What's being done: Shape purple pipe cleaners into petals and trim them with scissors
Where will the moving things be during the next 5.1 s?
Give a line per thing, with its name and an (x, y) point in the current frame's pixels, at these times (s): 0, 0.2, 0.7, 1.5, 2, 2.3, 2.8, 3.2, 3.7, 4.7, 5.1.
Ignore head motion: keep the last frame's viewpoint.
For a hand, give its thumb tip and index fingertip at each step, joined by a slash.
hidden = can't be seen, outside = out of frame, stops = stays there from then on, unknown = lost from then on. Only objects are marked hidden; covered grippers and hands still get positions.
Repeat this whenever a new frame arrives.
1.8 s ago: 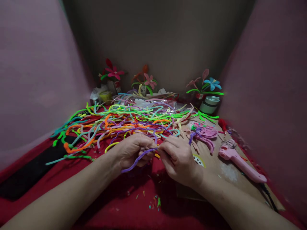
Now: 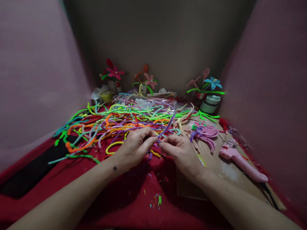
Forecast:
purple pipe cleaner bundle: (159, 138) (160, 136) (160, 147) (158, 148) (157, 146) (156, 145) (154, 146) (156, 156) (166, 139) stops
left hand: (157, 138)/(154, 144) (156, 138)/(153, 145) (159, 141)/(157, 146) (159, 137)/(155, 141) (158, 138)/(156, 146) (157, 135)/(152, 144) (158, 135)/(153, 143) (162, 140)/(159, 147) (167, 144)/(166, 144) (166, 140)/(160, 149) (165, 139)/(158, 148)
right hand: (160, 143)/(160, 151) (161, 143)/(155, 140) (159, 146)/(157, 153) (155, 147)/(155, 153) (155, 149)/(158, 160) (153, 151)/(156, 160) (154, 145)/(152, 157) (155, 149)/(165, 160) (164, 131)/(158, 133) (165, 132)/(161, 132) (169, 129)/(168, 131)

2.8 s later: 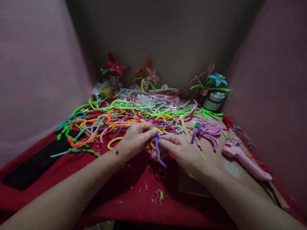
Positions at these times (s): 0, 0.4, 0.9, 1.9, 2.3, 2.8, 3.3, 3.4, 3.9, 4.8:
purple pipe cleaner bundle: (157, 142) (159, 152) (169, 135) (168, 131) (169, 133) (172, 134) (172, 135) (171, 136) (167, 141) (167, 138)
left hand: (160, 131)/(155, 139) (165, 136)/(162, 143) (169, 140)/(169, 140) (169, 136)/(162, 145) (168, 135)/(161, 144) (168, 139)/(165, 150) (163, 143)/(173, 138) (163, 142)/(174, 140) (164, 140)/(170, 134) (162, 146)/(165, 151)
right hand: (156, 141)/(154, 153) (157, 145)/(167, 156) (167, 127)/(160, 128) (168, 128)/(163, 128) (172, 125)/(171, 127) (175, 123)/(176, 125) (172, 124)/(171, 126) (171, 126)/(170, 127) (165, 133)/(165, 136) (167, 145)/(166, 143)

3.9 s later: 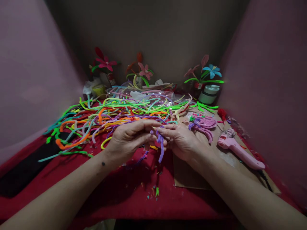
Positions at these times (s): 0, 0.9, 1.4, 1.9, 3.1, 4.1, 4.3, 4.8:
purple pipe cleaner bundle: (160, 138) (159, 135) (159, 136) (159, 139) (161, 141) (167, 146) (161, 135) (162, 132)
left hand: (156, 137)/(162, 130) (155, 143)/(158, 148) (154, 146)/(158, 149) (157, 154)/(156, 158) (158, 143)/(161, 142) (159, 144)/(162, 143) unknown
right hand: (157, 130)/(158, 133) (160, 141)/(159, 140) (159, 145)/(158, 144) (160, 149)/(156, 146) (158, 143)/(158, 140) (158, 145)/(158, 142) (159, 138)/(159, 136) (160, 134)/(162, 132)

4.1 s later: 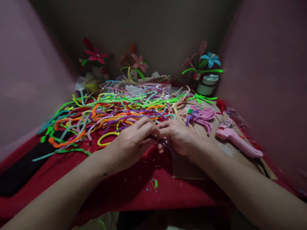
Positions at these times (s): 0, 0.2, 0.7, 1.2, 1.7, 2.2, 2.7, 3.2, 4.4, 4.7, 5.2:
purple pipe cleaner bundle: (163, 139) (157, 128) (158, 126) (159, 126) (159, 125) (158, 128) (156, 123) (155, 120) (153, 118) (150, 114) (149, 117)
right hand: (154, 139)/(154, 136) (155, 132)/(155, 129) (156, 128)/(157, 126) (157, 129)/(160, 126) (156, 128)/(157, 125) (158, 119)/(157, 117) (161, 118)/(157, 115) (160, 120)/(156, 115) (152, 121)/(157, 127) (152, 130)/(154, 134) (157, 119)/(158, 117)

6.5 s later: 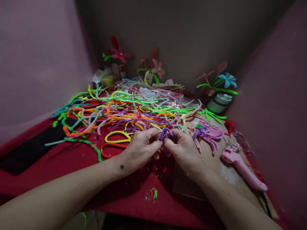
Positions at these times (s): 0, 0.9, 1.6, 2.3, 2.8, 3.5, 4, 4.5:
purple pipe cleaner bundle: (165, 134) (163, 129) (162, 131) (164, 133) (168, 130) (169, 132) (163, 138) (161, 143)
left hand: (162, 143)/(160, 147) (162, 136)/(159, 138) (162, 140)/(159, 143) (162, 140)/(163, 141) (162, 141)/(160, 148) (166, 149)/(159, 153) (164, 137)/(163, 137) (165, 140)/(167, 138)
right hand: (164, 140)/(163, 140) (165, 137)/(164, 137) (165, 139)/(164, 142) (164, 133)/(166, 145) (165, 135)/(164, 139) (164, 133)/(166, 138) (158, 142)/(158, 147) (157, 148)/(157, 156)

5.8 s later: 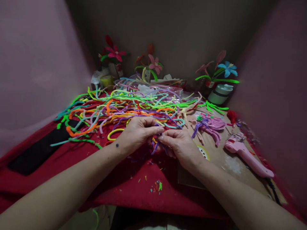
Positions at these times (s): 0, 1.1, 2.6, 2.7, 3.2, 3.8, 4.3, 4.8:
left hand: (164, 129)/(159, 135) (166, 133)/(158, 138) (164, 135)/(161, 139) (164, 134)/(161, 139) (164, 127)/(161, 133) (163, 129)/(159, 135) (162, 121)/(158, 130) (162, 124)/(154, 132)
right hand: (159, 136)/(161, 148) (163, 137)/(161, 143) (155, 142)/(154, 147) (155, 143)/(154, 148) (155, 141)/(158, 147) (155, 142)/(164, 151) (155, 142)/(165, 150) (155, 142)/(162, 151)

